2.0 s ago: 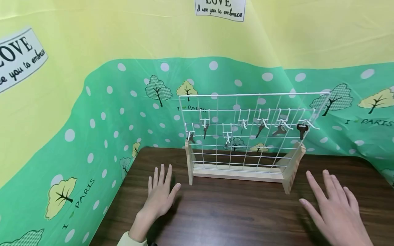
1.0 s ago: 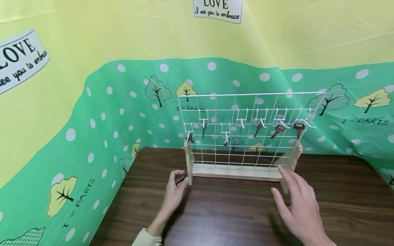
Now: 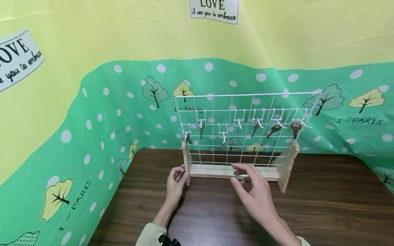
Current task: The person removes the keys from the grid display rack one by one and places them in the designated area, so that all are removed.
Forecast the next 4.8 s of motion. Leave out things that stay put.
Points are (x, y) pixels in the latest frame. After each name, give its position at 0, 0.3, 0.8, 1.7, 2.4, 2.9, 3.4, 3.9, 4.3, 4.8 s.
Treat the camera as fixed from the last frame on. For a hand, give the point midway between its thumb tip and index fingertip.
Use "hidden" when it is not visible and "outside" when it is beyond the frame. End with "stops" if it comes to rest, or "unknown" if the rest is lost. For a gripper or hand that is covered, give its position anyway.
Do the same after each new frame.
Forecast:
silver key with square head: (188, 139) (188, 139) (188, 139) (188, 139) (188, 139) (187, 139) (187, 140) (186, 141) (183, 144) (184, 148)
right hand: (238, 172) (228, 172) (217, 166) (202, 153) (196, 144) (194, 139) (192, 138) (191, 140) (190, 142) (190, 145)

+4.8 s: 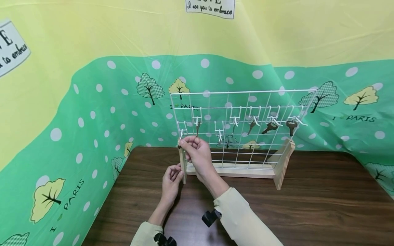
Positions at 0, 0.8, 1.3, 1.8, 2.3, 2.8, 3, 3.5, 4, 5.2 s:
silver key with square head: (180, 146) (180, 145) (183, 150) (185, 160) (191, 166) (195, 171) (197, 174) (200, 178) (199, 183) (193, 197)
right hand: (186, 143) (186, 144) (189, 149) (192, 158) (197, 163) (203, 168) (203, 172) (207, 174) (204, 178) (200, 195)

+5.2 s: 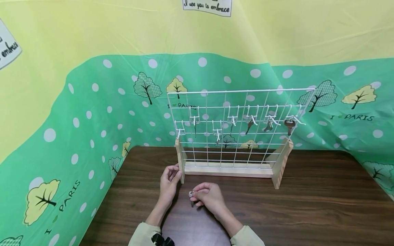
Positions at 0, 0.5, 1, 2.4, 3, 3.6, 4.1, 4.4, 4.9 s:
right hand: (198, 195) (199, 196) (199, 197) (197, 198) (196, 198) (196, 196) (198, 189) (199, 184) (199, 176)

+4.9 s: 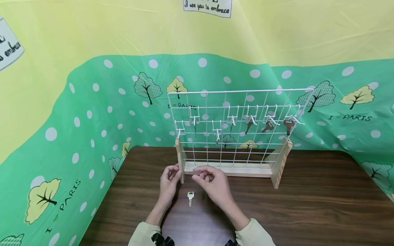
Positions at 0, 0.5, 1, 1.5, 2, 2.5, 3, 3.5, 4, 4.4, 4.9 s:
right hand: (199, 176) (198, 165) (198, 156) (199, 152) (200, 145) (200, 138) (198, 134) (197, 130) (198, 127) (198, 127) (197, 130)

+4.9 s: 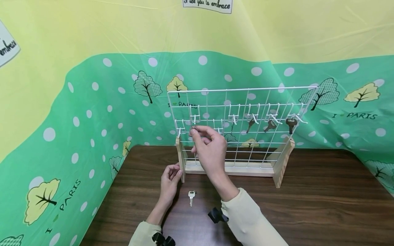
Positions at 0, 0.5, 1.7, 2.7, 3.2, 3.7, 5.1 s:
silver key with rounded head: (193, 130) (193, 134) (202, 158) (207, 176) (207, 182) (206, 188) (204, 197)
right hand: (197, 130) (198, 130) (207, 154) (214, 171) (214, 178) (211, 183) (212, 192)

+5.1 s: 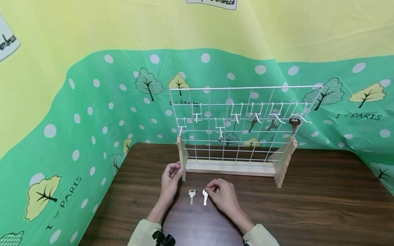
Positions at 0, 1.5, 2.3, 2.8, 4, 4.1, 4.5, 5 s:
right hand: (212, 191) (212, 190) (220, 176) (221, 172) (229, 147) (229, 145) (227, 139) (224, 138)

